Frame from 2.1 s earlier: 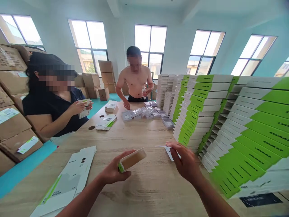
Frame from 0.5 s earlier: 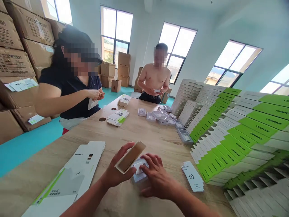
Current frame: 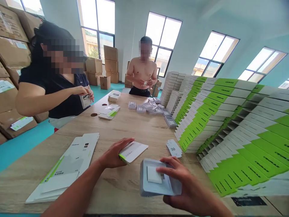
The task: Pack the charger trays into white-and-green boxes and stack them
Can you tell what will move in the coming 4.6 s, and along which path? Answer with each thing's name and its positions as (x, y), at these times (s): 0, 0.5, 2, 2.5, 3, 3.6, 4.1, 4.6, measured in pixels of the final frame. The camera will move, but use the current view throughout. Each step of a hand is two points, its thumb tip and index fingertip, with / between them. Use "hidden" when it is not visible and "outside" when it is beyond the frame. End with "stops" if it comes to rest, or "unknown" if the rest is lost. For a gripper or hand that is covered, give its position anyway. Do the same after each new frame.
white-and-green box: (133, 151) (138, 157) (150, 202) (149, 200) (161, 173) (198, 169) (200, 171) (200, 171)
plastic charger tray: (159, 178) (141, 158) hidden hidden hidden hidden hidden hidden
left hand: (128, 160)/(134, 139) (138, 170)/(142, 151) (141, 203)/(149, 201) (139, 211)/(139, 188) (147, 168)/(156, 162) (144, 164)/(146, 164) (143, 166)/(146, 170) (115, 153)/(116, 145)
right hand: (165, 197)/(153, 172) (152, 178)/(165, 148) (157, 204)/(158, 206) (166, 205)/(165, 197) (163, 196)/(162, 170) (198, 182)/(203, 172) (168, 178)/(167, 169) (140, 155)/(138, 156)

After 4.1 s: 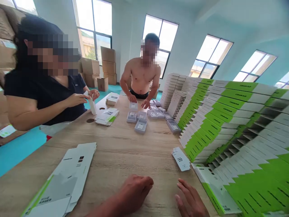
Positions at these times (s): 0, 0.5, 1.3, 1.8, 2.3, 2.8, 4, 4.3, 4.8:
white-and-green box: (63, 181) (63, 181) (145, 215) outside outside outside hidden hidden hidden
left hand: (148, 185)/(151, 190) (115, 170)/(115, 160) outside/(122, 169) (143, 194)/(140, 187) (140, 175)/(143, 179) outside/(148, 159) outside (142, 210)/(165, 196) (149, 214)/(158, 209)
right hand: (177, 197)/(175, 186) (144, 170)/(142, 171) (149, 176)/(135, 183) (161, 191)/(152, 199) (159, 188)/(149, 195) (186, 177)/(158, 175) (170, 214)/outside (175, 204)/(169, 185) outside

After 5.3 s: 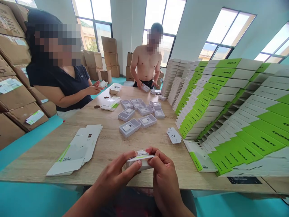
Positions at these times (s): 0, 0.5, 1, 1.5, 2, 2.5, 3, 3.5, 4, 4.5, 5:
white-and-green box: (140, 160) (134, 161) (134, 160) (134, 152) (147, 172) (136, 142) (136, 141) (133, 136) (129, 135) (144, 151) (149, 157)
plastic charger tray: (148, 121) (148, 121) (148, 121) (148, 121) (148, 121) (148, 121) (148, 121) (148, 121) (153, 141) (162, 166) (148, 145)
small white paper card: (174, 136) (174, 136) (174, 136) (174, 136) (174, 136) (172, 132) (172, 129) hidden hidden hidden hidden
left hand: (133, 169)/(140, 165) (131, 171)/(137, 166) (128, 169)/(133, 161) (128, 161)/(128, 151) (133, 155)/(145, 153) (134, 147)/(136, 138) (135, 144)/(136, 138) (132, 142)/(132, 136) (130, 141)/(130, 132) (136, 147)/(139, 141) (145, 163)/(145, 146)
right hand: (148, 160)/(147, 153) (148, 167)/(144, 164) (145, 160)/(144, 160) (149, 156)/(142, 148) (156, 146)/(154, 141) (176, 140)/(171, 137) (181, 130)/(175, 129) (155, 126)/(149, 125) (156, 152)/(153, 147) (162, 172)/(157, 159) (156, 164)/(162, 144)

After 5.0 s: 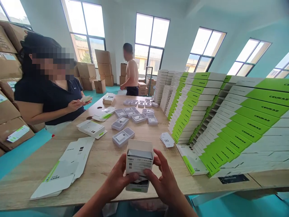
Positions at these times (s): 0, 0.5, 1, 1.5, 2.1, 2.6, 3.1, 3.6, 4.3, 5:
white-and-green box: (139, 165) (142, 182) (141, 184) (142, 187) (179, 162) (193, 156) stops
white-and-green box: (64, 168) (64, 168) (64, 168) (64, 168) (64, 168) (64, 168) (66, 161) (120, 179) (137, 178) (144, 162)
plastic charger tray: (140, 154) (142, 181) hidden hidden hidden hidden hidden hidden hidden hidden
left hand: (137, 173)/(137, 155) (127, 188)/(136, 183) (133, 186)/(132, 182) (129, 195)/(137, 184) (159, 200)/(168, 190) (118, 170)/(121, 162) (65, 156)/(59, 151) (108, 194)/(117, 160) (130, 161)/(139, 168) (133, 181)/(140, 148)
right hand: (149, 172)/(153, 151) (154, 189)/(149, 184) (147, 184)/(148, 184) (151, 194)/(147, 189) (192, 179)/(180, 164) (180, 168)/(181, 159) unknown

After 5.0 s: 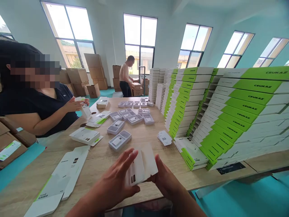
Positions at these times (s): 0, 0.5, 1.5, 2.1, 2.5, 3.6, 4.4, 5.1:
white-and-green box: (140, 166) (137, 171) (135, 175) (135, 172) (130, 174) (124, 178) (126, 183) (102, 162)
left hand: (132, 187)/(135, 151) (133, 179)/(146, 169) (131, 173)/(145, 163) (132, 179)/(139, 177) (133, 180)/(138, 175) (127, 175)/(126, 158) (124, 178)/(132, 169) (114, 167)/(112, 163)
right hand: (156, 154)/(137, 157) (140, 166)/(140, 172) (149, 176)/(147, 163) (148, 166)/(148, 165) (146, 172)/(144, 173) (148, 172)/(143, 159) (139, 161)/(138, 162) (163, 141)/(163, 142)

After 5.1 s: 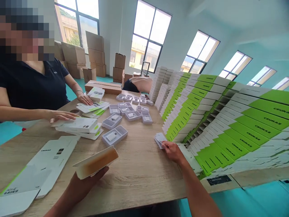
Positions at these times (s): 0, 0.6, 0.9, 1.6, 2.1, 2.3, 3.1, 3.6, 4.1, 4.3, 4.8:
white-and-green box: (96, 163) (105, 159) (82, 162) (120, 170) (134, 196) (136, 195) (134, 203) (136, 202) (185, 159) (186, 156) (183, 158)
plastic charger tray: (115, 136) (115, 136) (113, 138) (142, 182) (134, 179) (135, 190) hidden hidden hidden hidden hidden
small white paper card: (160, 140) (110, 166) hidden hidden hidden hidden hidden hidden hidden hidden hidden
left hand: (105, 166)/(103, 160) (90, 165)/(97, 151) (86, 164)/(86, 150) (103, 167)/(113, 157) (121, 201)/(114, 174) (119, 210)/(123, 193) (125, 201)/(129, 192) (122, 210)/(124, 193) (145, 205)/(156, 198) (134, 206)/(143, 199) (30, 164)/(18, 157)
right hand: (161, 143)/(160, 145) (117, 150)/(114, 166) (118, 152)/(115, 144) (138, 192)/(137, 179) (144, 196)/(149, 173) (147, 205)/(147, 191) (145, 199)/(143, 196) (150, 206)/(147, 199) (182, 172)/(186, 160) (186, 163)/(188, 155) (134, 198)/(131, 187)

